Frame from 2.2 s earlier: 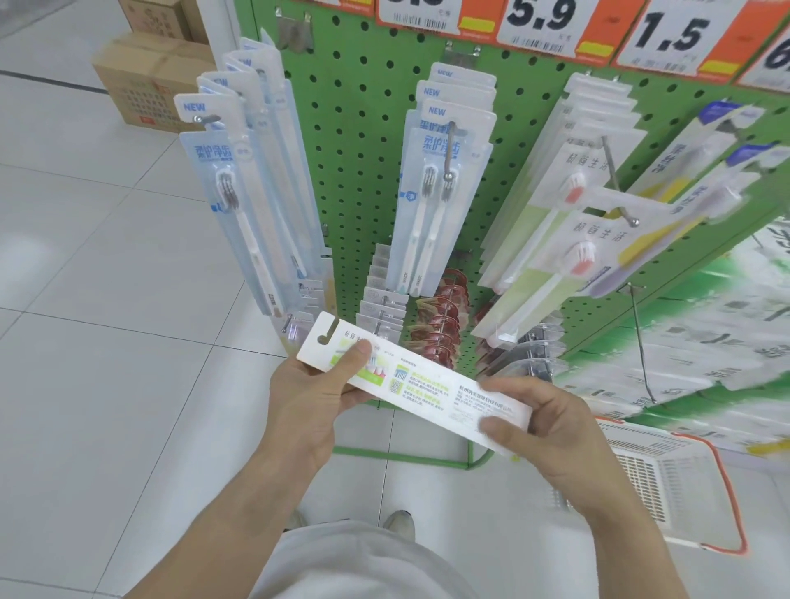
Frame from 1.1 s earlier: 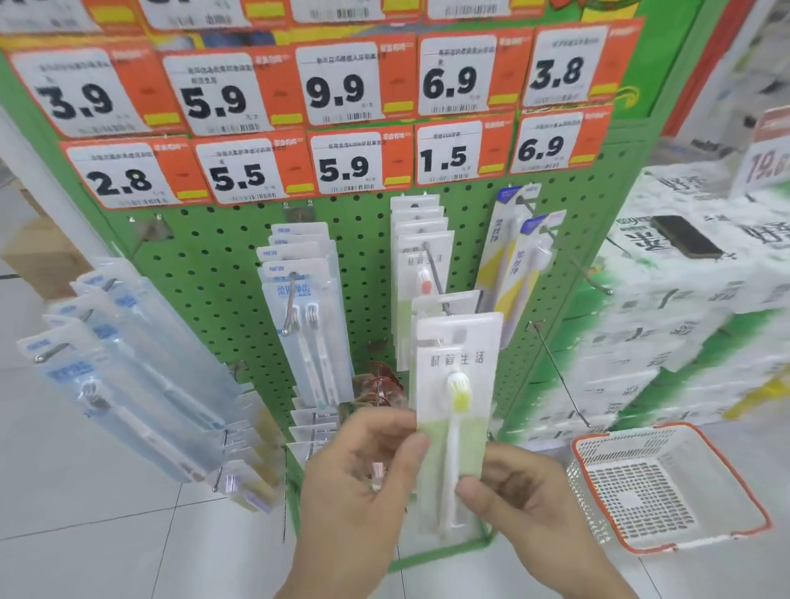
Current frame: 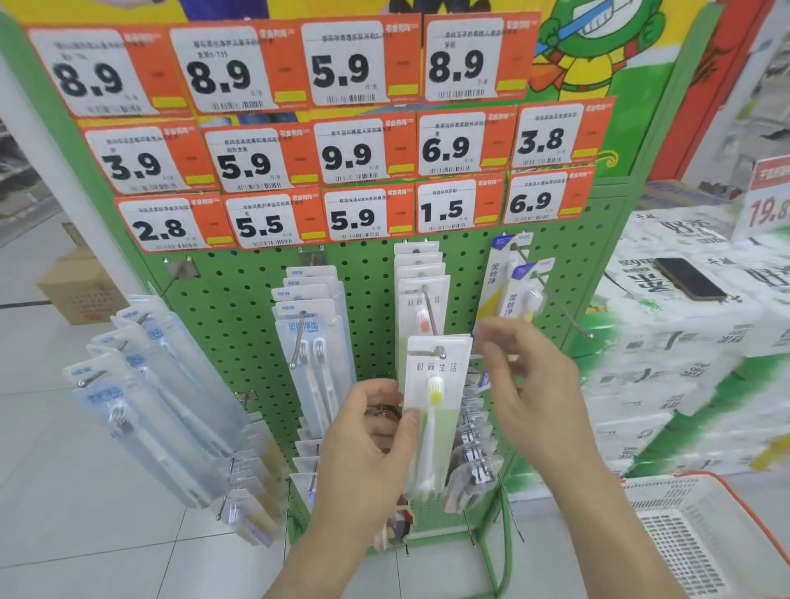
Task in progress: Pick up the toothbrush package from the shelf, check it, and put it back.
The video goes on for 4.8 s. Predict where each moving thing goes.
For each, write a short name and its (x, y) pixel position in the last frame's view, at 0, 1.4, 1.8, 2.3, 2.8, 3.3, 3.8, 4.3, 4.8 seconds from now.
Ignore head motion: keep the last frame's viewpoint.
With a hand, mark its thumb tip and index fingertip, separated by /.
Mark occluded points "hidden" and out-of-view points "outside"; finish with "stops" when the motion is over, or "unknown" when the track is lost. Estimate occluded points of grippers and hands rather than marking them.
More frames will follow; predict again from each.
yellow-bristled toothbrush package: (432, 417) (431, 404) (432, 394) stops
pink-bristled toothbrush package: (422, 326) (476, 340) (516, 413) (418, 591) (380, 597) (376, 564) (368, 549) (358, 533) (362, 538)
left hand: (417, 407)/(404, 389) (413, 391)/(403, 363) (401, 445)/(406, 435) (412, 517)/(403, 475) (319, 509)/(337, 498) (303, 510)/(320, 496) (300, 505)/(307, 486) (289, 502)/(291, 488) (296, 506)/(304, 492)
right hand: (489, 345)/(472, 329) (497, 305)/(493, 290) (563, 373)/(563, 360) (435, 466)/(441, 457) (345, 545)/(342, 530) (331, 571)/(343, 570) (360, 596)/outside (367, 570)/outside (380, 570)/outside

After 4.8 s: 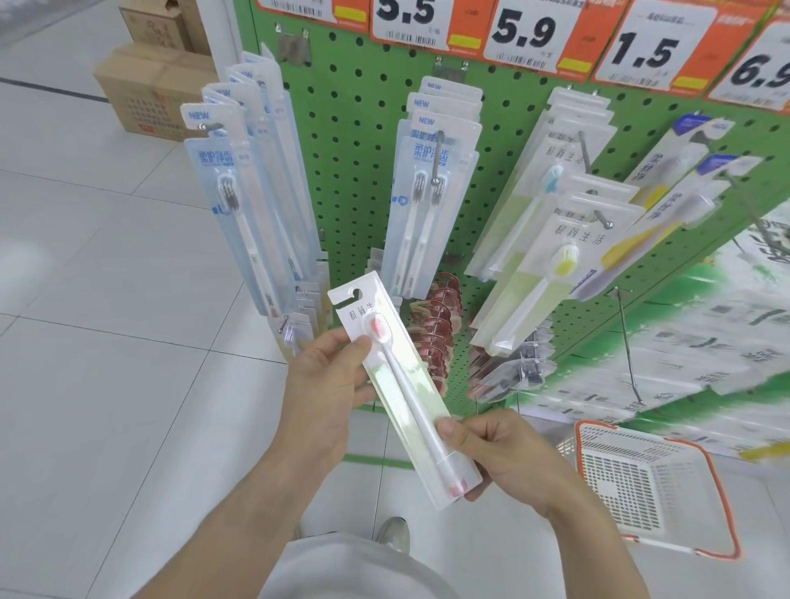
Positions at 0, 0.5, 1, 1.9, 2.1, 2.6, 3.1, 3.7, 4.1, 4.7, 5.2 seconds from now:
pink-bristled toothbrush package: (405, 392) (388, 381) (376, 397) (386, 438) (387, 436) (384, 425) (392, 407) (381, 412) (389, 408) (438, 382) (476, 377)
left hand: (367, 342)/(376, 333) (371, 321)/(367, 326) (347, 331)/(355, 319) (382, 374)/(373, 346) (381, 366)/(369, 341) (377, 362)/(363, 341) (385, 364)/(367, 345) (359, 349)/(347, 356) (377, 359)/(364, 354) (434, 353)/(384, 316) (473, 341)/(484, 325)
right hand: (440, 418)/(463, 460) (423, 427)/(439, 449) (399, 431)/(400, 415) (404, 439)/(406, 437) (403, 432)/(406, 432) (394, 443)/(398, 423) (407, 436)/(404, 401) (403, 486)/(399, 450) (429, 482)/(417, 452) (445, 432)/(438, 409) (477, 429)/(491, 397)

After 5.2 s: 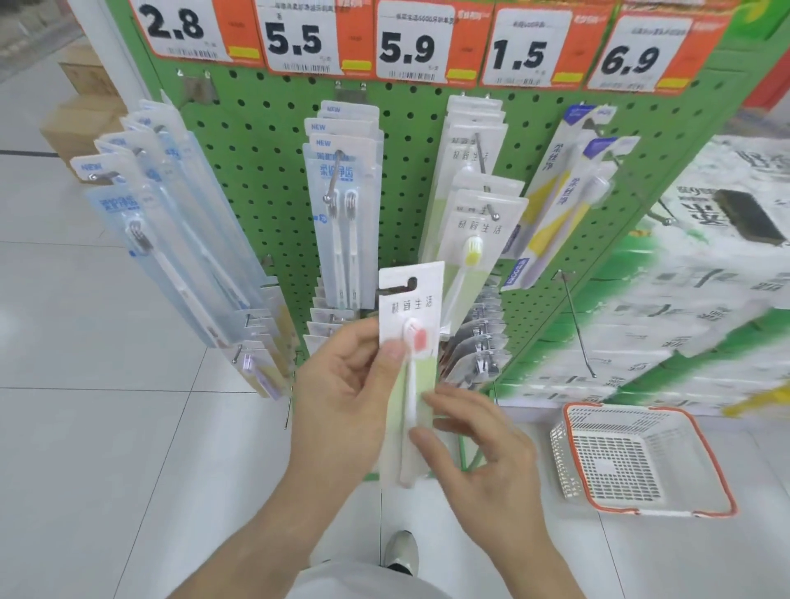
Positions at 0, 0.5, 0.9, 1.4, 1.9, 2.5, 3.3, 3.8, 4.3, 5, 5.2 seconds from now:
pink-bristled toothbrush package: (409, 377) (462, 362) (471, 339) (457, 308) (472, 284) (465, 268) stops
blue-bristled toothbrush package: (457, 191) (457, 191) (457, 191) (457, 191) (457, 191) (470, 171) (502, 199) (535, 231) (525, 335) (389, 421) (389, 430)
left hand: (397, 342)/(407, 325) (452, 326)/(470, 303) (469, 283)/(478, 257) (455, 256)/(430, 222) (507, 225)/(507, 156) (473, 209)/(494, 169) (478, 206)/(497, 154) (475, 200)/(493, 152) (430, 271)/(434, 221) (373, 341)/(372, 338) (360, 345)/(372, 344)
right hand: (416, 427)/(426, 394) (478, 398)/(504, 377) (497, 367)/(518, 340) (474, 329)/(481, 335) (485, 311)/(492, 298) (499, 118)/(482, 104) (526, 128)/(506, 121) (607, 126)/(586, 111) (608, 265)/(629, 241) (361, 403)/(379, 330) (361, 387)/(370, 324)

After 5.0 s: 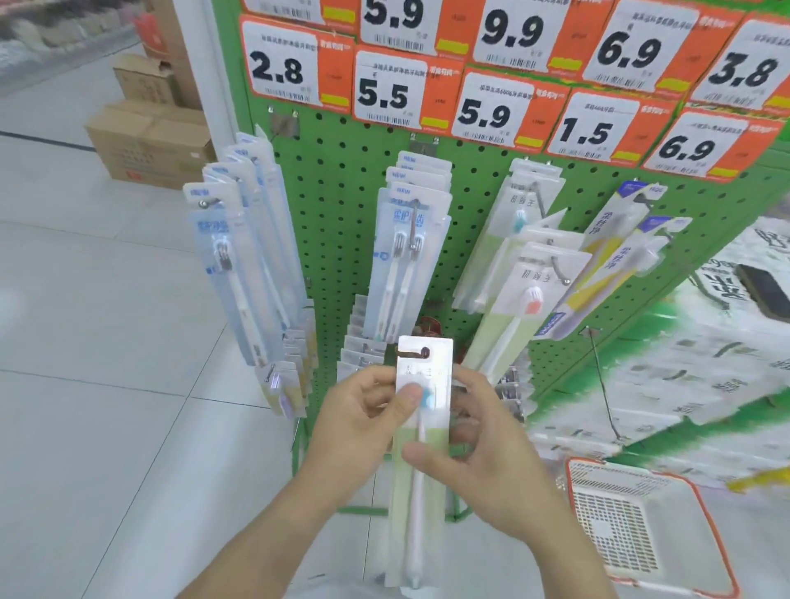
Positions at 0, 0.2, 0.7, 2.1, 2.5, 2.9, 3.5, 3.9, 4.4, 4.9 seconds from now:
blue-bristled toothbrush package: (418, 461) (413, 468) (404, 451) (372, 419) (373, 409) (376, 406) (364, 421) (370, 425) (372, 435) (392, 431)
left hand: (424, 381)/(417, 377) (408, 384)/(415, 382) (385, 385)/(402, 384) (360, 402)/(368, 394) (362, 401)/(368, 390) (343, 390)/(328, 357) (344, 379)/(355, 368) (335, 370)/(358, 377) (343, 356)/(366, 382) (369, 398)/(367, 393)
right hand: (405, 442)/(429, 371) (404, 425)/(421, 364) (387, 468)/(394, 436) (398, 496)/(389, 487) (402, 476)/(394, 464) (404, 465)/(409, 459) (403, 444)/(404, 427) (413, 453)/(403, 462) (413, 457)/(411, 473) (453, 442)/(443, 447)

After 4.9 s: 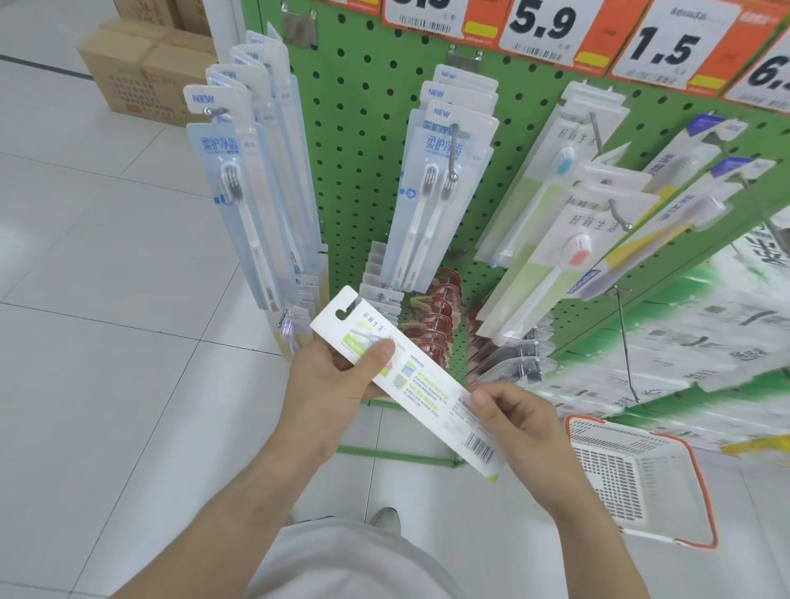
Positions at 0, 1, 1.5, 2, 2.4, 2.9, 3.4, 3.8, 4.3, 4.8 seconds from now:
blue-bristled toothbrush package: (410, 383) (413, 386) (462, 393) (544, 337) (533, 340) (547, 309) (568, 281) (562, 283) stops
blue-bristled toothbrush package: (549, 182) (549, 182) (549, 182) (549, 182) (549, 182) (549, 182) (549, 182) (549, 182) (556, 155) (590, 187)
left hand: (387, 349)/(385, 344) (399, 357)/(400, 350) (509, 418)/(486, 373) (620, 338)/(601, 294) (608, 318)/(594, 284) (625, 294)/(572, 206) (656, 231)/(666, 178) (643, 220)/(633, 152) (626, 228)/(639, 145) (635, 227)/(635, 137)
right hand: (474, 397)/(461, 401) (462, 413)/(448, 391) (485, 412)/(468, 383) (548, 382)/(534, 362) (538, 382)/(524, 364) (562, 334)/(556, 371) (575, 334)/(552, 325) (691, 172)/(673, 89) (608, 127)/(611, 112) (647, 121)/(637, 95)

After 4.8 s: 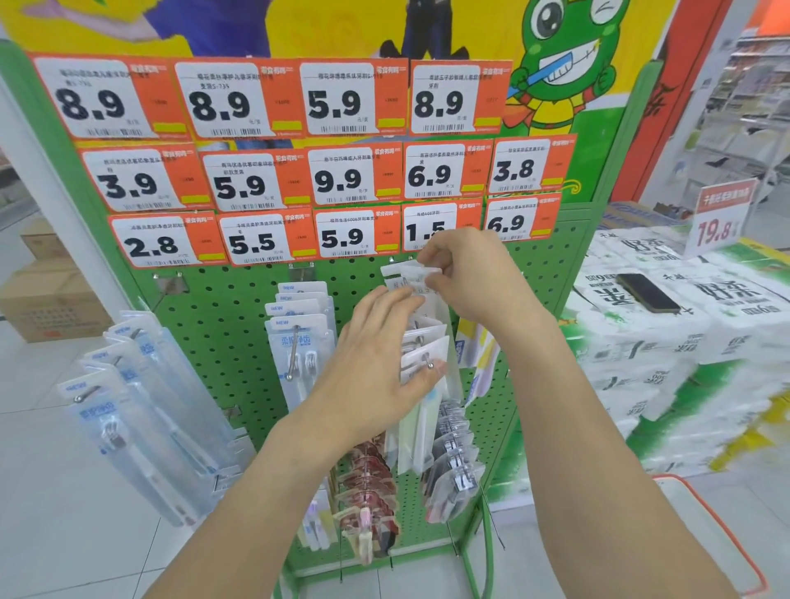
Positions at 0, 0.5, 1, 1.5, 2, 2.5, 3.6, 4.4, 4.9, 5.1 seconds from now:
blue-bristled toothbrush package: (432, 315) (461, 347) (488, 390) (448, 541) outside outside (352, 555) (341, 566) (346, 561) (350, 564)
left hand: (443, 356)/(423, 293) (442, 355)/(424, 295) (446, 372)/(418, 291) (455, 527)/(442, 472) (338, 537)/(333, 523) (315, 538)/(327, 527) (321, 548)/(324, 541) (290, 547)/(301, 536) (289, 544)/(294, 521) (296, 543)/(298, 520)
right hand: (434, 274)/(421, 261) (469, 289)/(443, 270) (535, 341)/(520, 323) (478, 458)/(481, 439) (356, 550)/(356, 542) (334, 570)/(336, 562) outside outside outside outside

